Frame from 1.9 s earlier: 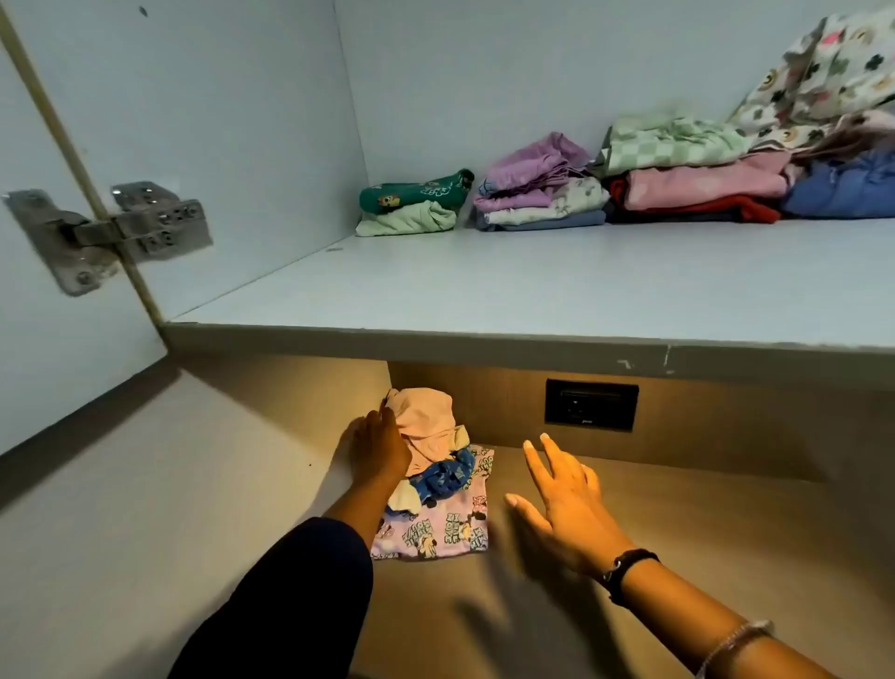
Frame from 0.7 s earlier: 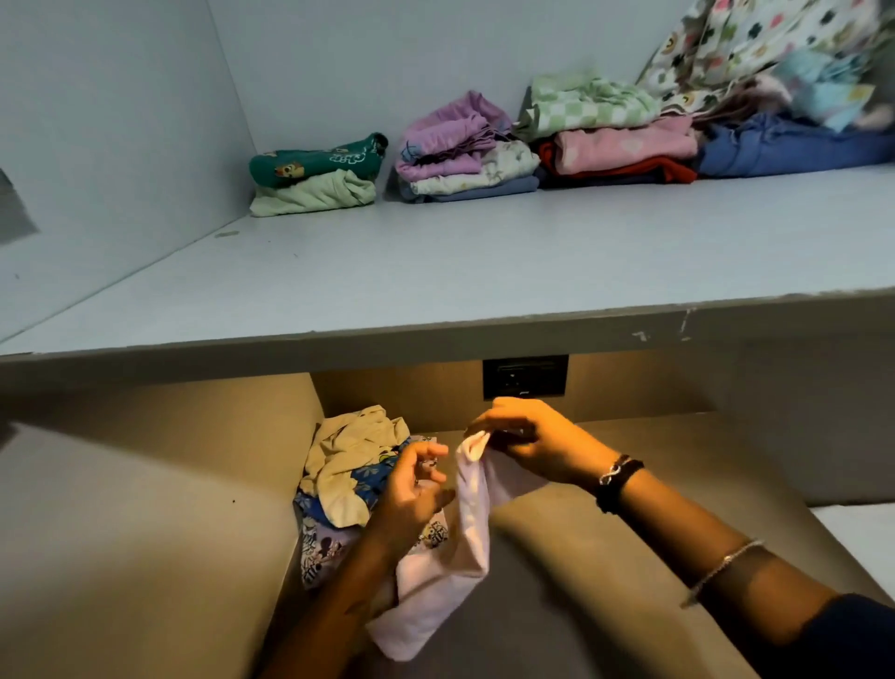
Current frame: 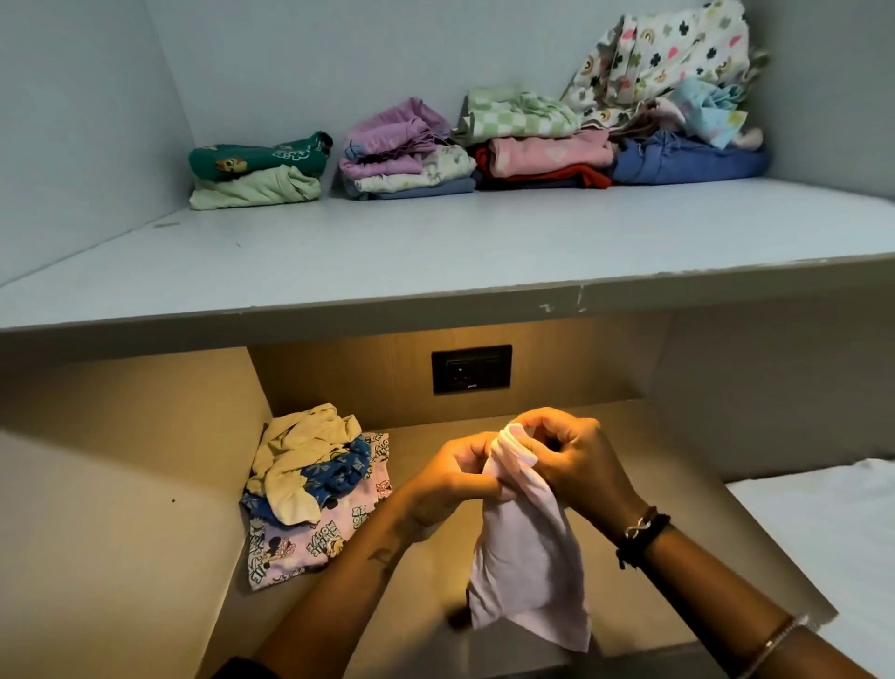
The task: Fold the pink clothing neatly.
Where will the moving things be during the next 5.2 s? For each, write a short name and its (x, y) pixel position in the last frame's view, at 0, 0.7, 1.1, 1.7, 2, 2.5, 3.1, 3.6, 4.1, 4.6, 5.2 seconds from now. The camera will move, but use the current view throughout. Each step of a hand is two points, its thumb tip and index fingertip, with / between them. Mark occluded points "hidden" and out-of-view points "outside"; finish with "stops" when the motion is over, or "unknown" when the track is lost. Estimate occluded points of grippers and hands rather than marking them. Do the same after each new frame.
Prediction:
light pink T-shirt: (529, 549) (636, 490) (619, 461) (599, 395) (609, 541) (582, 522) (578, 517) (601, 526) (596, 564) (602, 533) (580, 504)
left hand: (512, 489)/(519, 467) (576, 419)/(572, 407) (504, 408)/(504, 392) (501, 434)/(509, 431) (520, 597)/(524, 592) (487, 481)/(488, 473) (541, 580)/(524, 527) (561, 621)/(572, 570) (557, 668)/(566, 650) (548, 509)/(551, 515) (564, 585)/(558, 521)
right hand: (511, 433)/(510, 433) (631, 391)/(646, 404) (627, 374)/(643, 378) (670, 389)/(658, 393) (680, 533)/(682, 551) (617, 461)/(625, 460) (627, 543)/(607, 498) (610, 556)/(591, 518) (672, 676)/(646, 645) (624, 507)/(630, 522) (596, 583)/(572, 518)

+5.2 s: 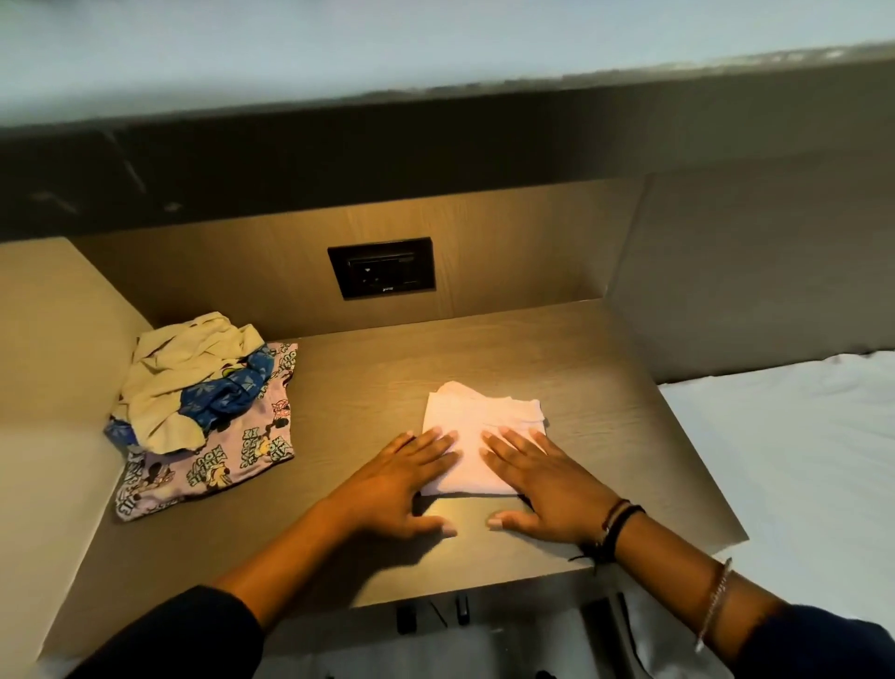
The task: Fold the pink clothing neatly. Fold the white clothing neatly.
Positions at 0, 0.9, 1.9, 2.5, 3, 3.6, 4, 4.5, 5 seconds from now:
light pink T-shirt: (478, 435) (484, 479) (466, 495) (612, 461) (653, 449) (634, 451) stops
white giraffe-print T-shirt: (179, 372) (179, 372) (179, 372) (179, 372) (179, 372) (179, 372) (179, 372) (158, 386) (243, 374)
left hand: (455, 517)/(465, 445) (446, 447)/(441, 447) (447, 460)/(453, 471) (591, 434)/(582, 424) (641, 463)/(635, 418) (404, 433)/(396, 382) (153, 433)/(133, 448) (82, 388)/(85, 391) (11, 355)/(12, 379)
right hand: (490, 514)/(480, 442) (511, 438)/(518, 461) (465, 485)/(477, 479) (611, 441)/(612, 440) (651, 458)/(659, 426) (512, 422)/(521, 390) (200, 454)/(211, 417) (193, 417)/(205, 348) (359, 332)/(333, 328)

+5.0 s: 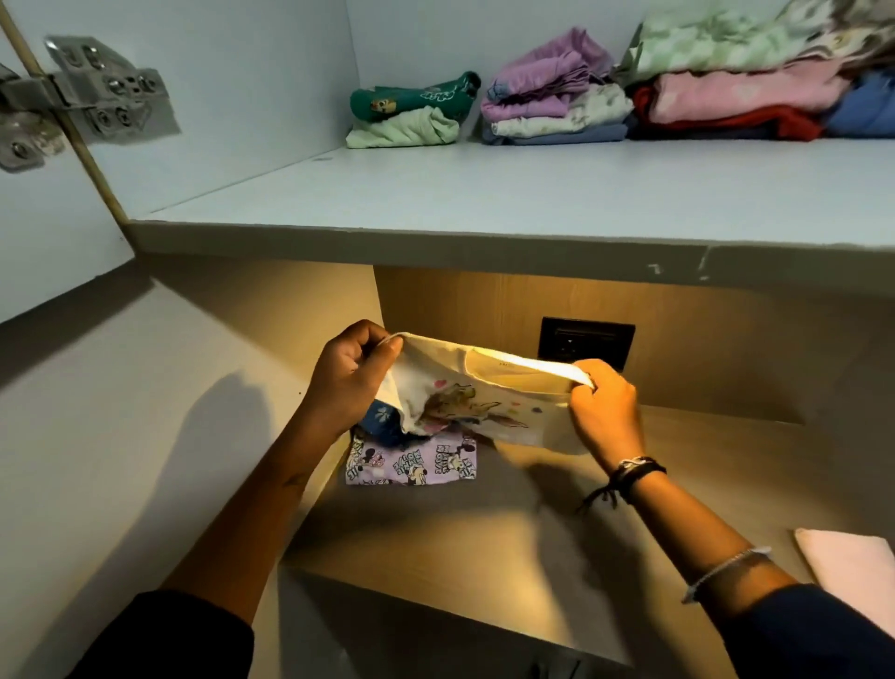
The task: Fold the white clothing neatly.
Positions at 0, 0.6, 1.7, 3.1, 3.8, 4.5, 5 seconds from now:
white giraffe-print T-shirt: (475, 396) (616, 478) (613, 526) (632, 430) (638, 412) (622, 574) (627, 580)
left hand: (394, 340)/(395, 354) (495, 347)/(505, 359) (518, 519)/(527, 521) (546, 397)/(557, 377) (545, 389)/(554, 387) (529, 575)/(528, 577) (513, 516)/(496, 509)
right hand: (583, 387)/(565, 377) (796, 480)/(771, 451) (726, 562)/(720, 558) (729, 399)/(730, 397) (745, 414)/(740, 411) (721, 654)/(718, 633) (516, 625)/(526, 613)

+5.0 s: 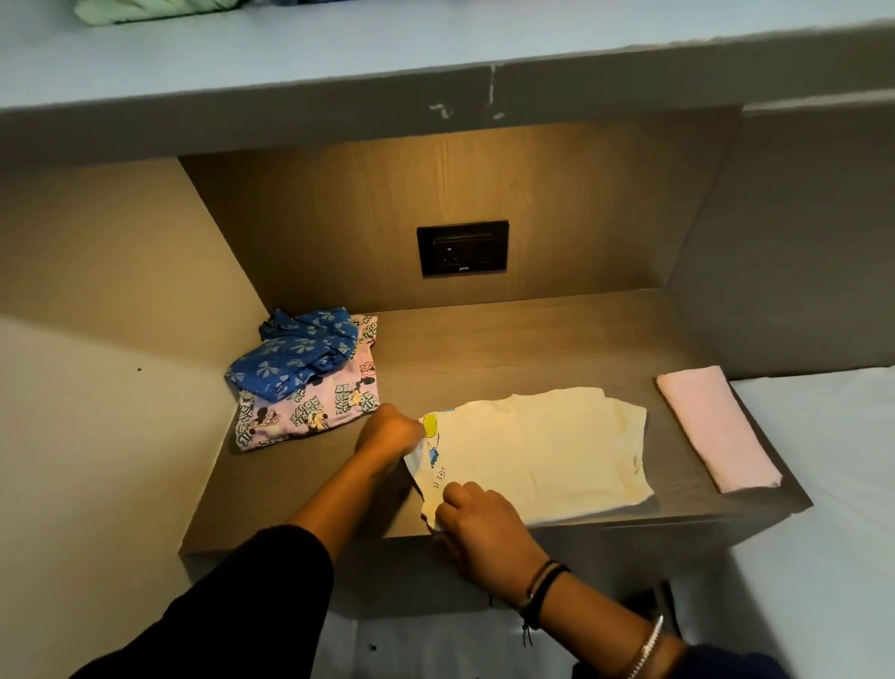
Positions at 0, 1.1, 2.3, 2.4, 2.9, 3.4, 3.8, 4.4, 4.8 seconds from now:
white giraffe-print T-shirt: (531, 456) (630, 449) (578, 446) (579, 445) (565, 435) (560, 464) (571, 447) (732, 419) (735, 424)
left hand: (421, 432)/(405, 431) (617, 384)/(615, 383) (541, 404)/(534, 424) (551, 428)/(536, 427) (526, 413)/(516, 420) (533, 456)/(528, 452) (553, 417)/(551, 419) (705, 414)/(664, 366) (713, 434)/(700, 389)
right hand: (434, 527)/(443, 514) (670, 492)/(672, 474) (600, 421)/(607, 434) (601, 418)/(610, 432) (586, 455)/(575, 417) (551, 458)/(569, 442) (567, 438)/(574, 435) (732, 423)/(757, 400) (740, 425)/(744, 391)

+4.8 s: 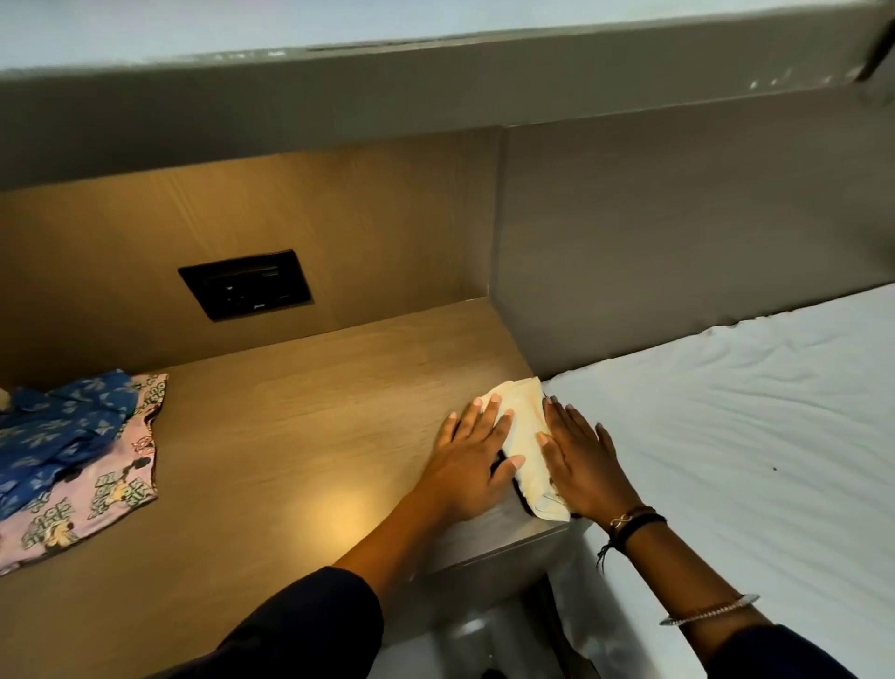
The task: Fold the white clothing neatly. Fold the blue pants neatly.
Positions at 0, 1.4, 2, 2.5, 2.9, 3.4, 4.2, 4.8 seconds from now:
white giraffe-print T-shirt: (529, 444) (446, 503) stops
blue bow-print pants: (59, 437) (125, 403) (316, 468) (325, 478) (315, 461) (251, 461) (267, 463) (238, 459)
left hand: (518, 454)/(508, 406) (33, 471)/outside (169, 483)/(170, 486) (135, 543)/(141, 541) (125, 482)/(101, 502) (81, 444)/(83, 459) (62, 430)/(52, 456) outside
right hand: (544, 438)/(549, 399) outside (288, 395)/(296, 387) (142, 638)/(188, 555) (154, 573)/(184, 505) (208, 489)/(175, 452) (232, 334)/(244, 368) (149, 341)/(164, 325)

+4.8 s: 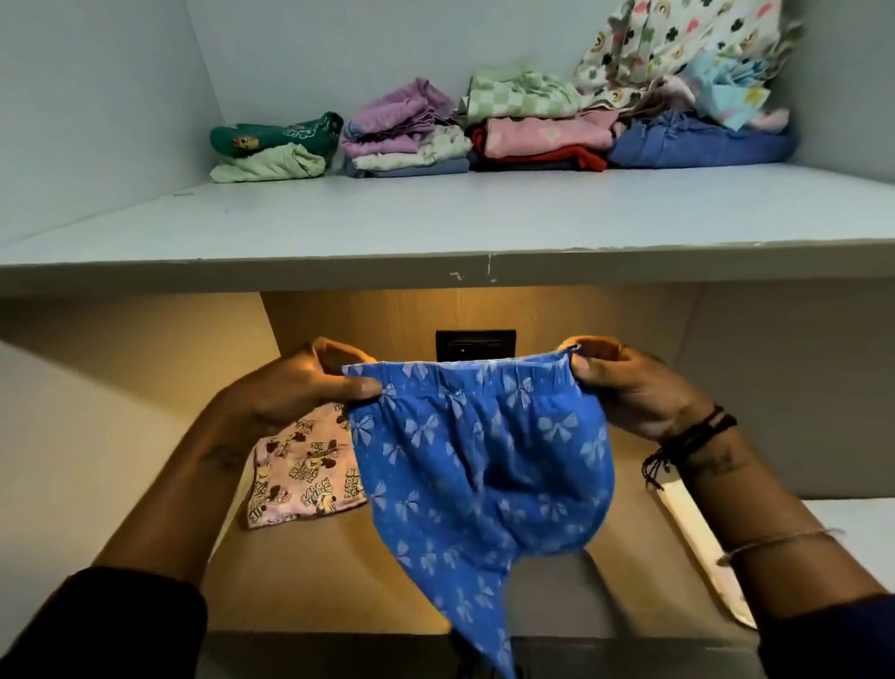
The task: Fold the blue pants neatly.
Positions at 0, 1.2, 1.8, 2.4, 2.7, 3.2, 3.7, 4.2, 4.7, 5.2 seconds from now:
blue bow-print pants: (475, 476) (473, 490) (421, 471) (397, 476) (476, 509) (460, 540) (479, 526) (512, 523) (518, 530) (530, 526)
left hand: (379, 391)/(381, 386) (422, 318)/(439, 354) (419, 321)/(436, 339) (296, 348)/(316, 345) (334, 464)/(347, 465) (358, 509)/(352, 514) (375, 487)/(367, 498) (468, 456)/(460, 474) (467, 475)/(460, 487) (470, 504)/(464, 508)
right hand: (570, 361)/(550, 357) (457, 351)/(463, 350) (444, 432)/(421, 412) (490, 548)/(474, 528) (573, 511)/(570, 508) (507, 554)/(519, 505) (383, 574)/(410, 498) (471, 499)/(463, 502) (552, 531)/(559, 511) (480, 579)/(472, 568)

